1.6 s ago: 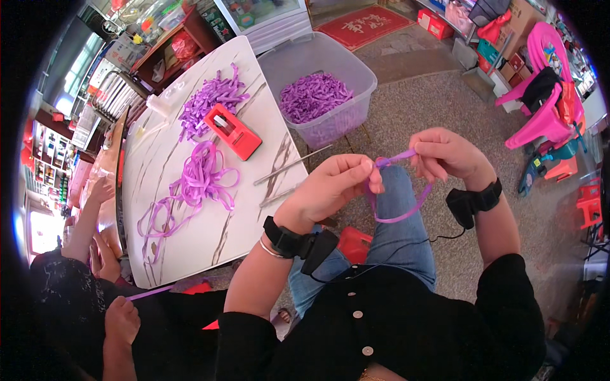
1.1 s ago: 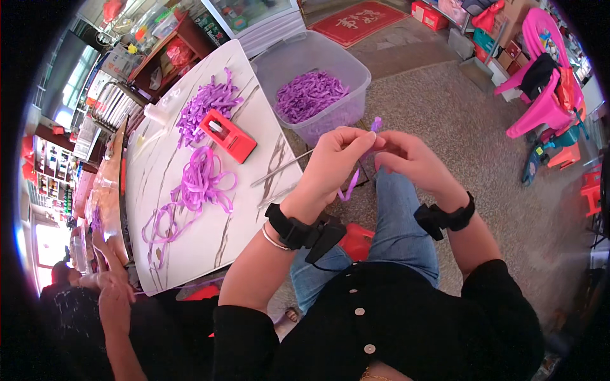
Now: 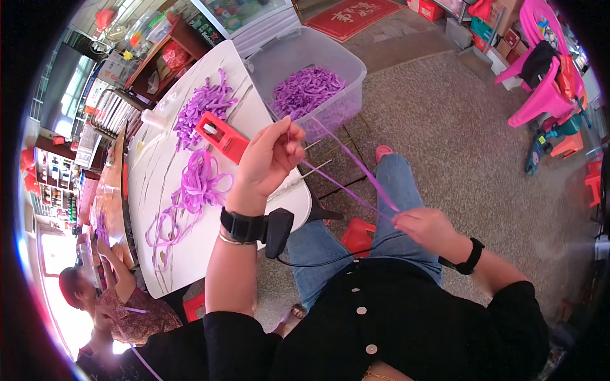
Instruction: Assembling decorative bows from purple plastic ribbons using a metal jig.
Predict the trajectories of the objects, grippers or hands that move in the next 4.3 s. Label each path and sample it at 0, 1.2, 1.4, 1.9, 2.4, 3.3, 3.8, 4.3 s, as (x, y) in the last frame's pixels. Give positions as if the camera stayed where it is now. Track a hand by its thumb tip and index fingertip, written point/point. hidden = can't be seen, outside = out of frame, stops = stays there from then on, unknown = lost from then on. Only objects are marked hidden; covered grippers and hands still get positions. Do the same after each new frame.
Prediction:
purple ribbon: (367, 176) (344, 198) (338, 200) (343, 206) (339, 208) (333, 148) (315, 153) (324, 172)
left hand: (281, 119)/(291, 130) (328, 189)/(325, 211) (326, 191)/(323, 212) (331, 209)/(328, 220) (283, 184)/(282, 183) (212, 190)/(203, 181) (303, 148)/(302, 146) (310, 149)/(307, 149)
right hand: (402, 231)/(401, 226) (368, 204)/(366, 177) (353, 204)/(351, 188) (349, 199)/(349, 203) (359, 198)/(361, 203) (343, 133)/(341, 136) (324, 157)/(322, 161) (339, 199)/(335, 201)

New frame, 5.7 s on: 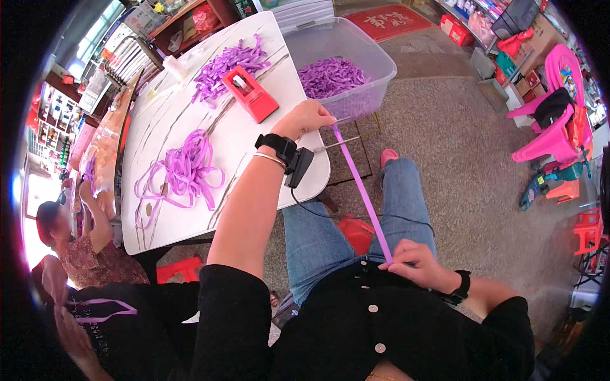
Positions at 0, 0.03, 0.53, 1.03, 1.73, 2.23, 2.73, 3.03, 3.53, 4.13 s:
purple ribbon: (363, 190) (363, 190) (352, 123) (328, 108) (347, 161) (345, 146) (336, 124) (339, 128) (342, 140) (342, 139)
left hand: (334, 123)/(328, 124) (333, 123)/(327, 124) (334, 126)/(330, 128) (327, 121)/(323, 124) (334, 126)/(332, 127) (333, 127)/(330, 128) (323, 113)/(322, 122) (328, 115)/(326, 122) (336, 127)/(332, 129) (338, 126)/(331, 130)
right hand: (389, 270)/(383, 267) (392, 270)/(385, 268) (374, 73)/(358, 78) (309, 58)/(302, 66) (364, 200)/(361, 209) (363, 157)/(352, 159) (330, 95)/(321, 101) (334, 106)/(332, 114) (347, 153)/(345, 156) (346, 154)/(343, 149)

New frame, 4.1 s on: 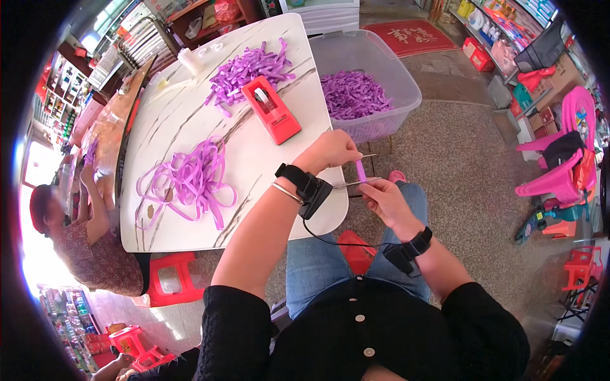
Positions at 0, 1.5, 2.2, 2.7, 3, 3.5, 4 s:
purple ribbon: (360, 170) (361, 168) (364, 179) (364, 183) (365, 183) (366, 183) (364, 173)
left hand: (358, 157)/(350, 158) (348, 187)/(367, 188) (352, 196)/(367, 188) (353, 198)/(356, 196) (352, 201)/(350, 202) (354, 199)/(367, 187) (353, 199)/(370, 185)
right hand: (362, 186)/(359, 181) (368, 185)/(365, 193) (278, 103)/(288, 109) (277, 110)/(281, 114) (289, 135)/(294, 137) (308, 126)/(314, 124) (361, 163)/(371, 168)

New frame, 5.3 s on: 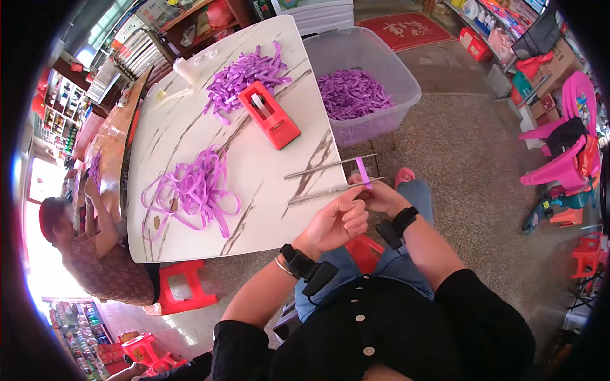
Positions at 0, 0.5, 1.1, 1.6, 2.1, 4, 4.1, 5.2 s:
right hand: (357, 181)/(348, 183) (354, 172)/(349, 176) (355, 170)/(345, 174) (365, 165)/(366, 170) (374, 158)/(370, 169) (369, 163)/(375, 172) (365, 166)/(374, 172) (348, 174)/(342, 177)

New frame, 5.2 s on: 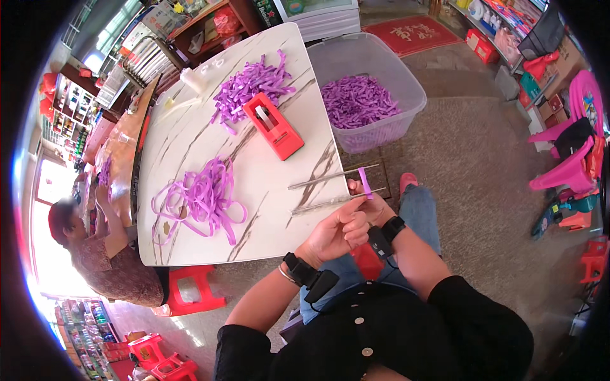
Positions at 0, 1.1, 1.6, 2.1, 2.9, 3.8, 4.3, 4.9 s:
purple ribbon: (365, 183) (398, 174) (393, 213) (320, 209) hidden hidden hidden hidden
purple ribbon: hidden hidden hidden hidden hidden (176, 164) (158, 165) (230, 151)
left hand: (354, 215)/(373, 198) (359, 210)/(380, 199) (379, 214)/(389, 188) (310, 214)/(311, 204) (226, 179)/(221, 181) (157, 146)/(162, 148) (128, 125)/(133, 109) (236, 199)/(222, 183)
right hand: (352, 184)/(346, 187) (397, 163)/(388, 168) (393, 215)/(373, 189) (336, 212)/(319, 194) (318, 225)/(312, 219) (318, 224)/(312, 218) (313, 223)/(306, 203) (253, 114)/(249, 132)

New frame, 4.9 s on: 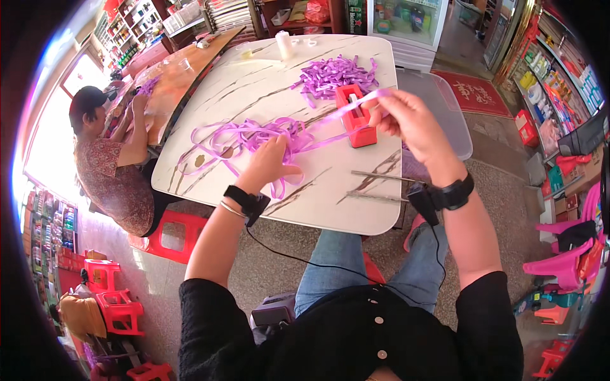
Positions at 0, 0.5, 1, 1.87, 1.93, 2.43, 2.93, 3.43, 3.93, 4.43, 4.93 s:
purple ribbon: (343, 112) (374, 68) (423, 71) (510, 129) (520, 139) (395, 188) (385, 191) (376, 194) (396, 215) (434, 211) (460, 217)
purple ribbon: hidden hidden hidden (454, 205) (454, 205) (454, 205) (444, 201) (447, 232) (417, 64) hidden hidden
tangled bunch of long purple ribbons: (262, 143) (255, 150) (247, 154) stops
left hand: (295, 162)/(289, 142) (249, 151)/(245, 149) (219, 145)/(219, 145) (446, 179)/(441, 118) (483, 186)/(475, 117) (393, 173)/(391, 167) (373, 163)/(365, 149) (378, 163)/(367, 161) (404, 213)/(407, 203) (442, 222)/(447, 218) (443, 214)/(447, 215)
right hand: (381, 95)/(367, 107) (445, 21)/(434, 32) outside/(505, 3) unknown

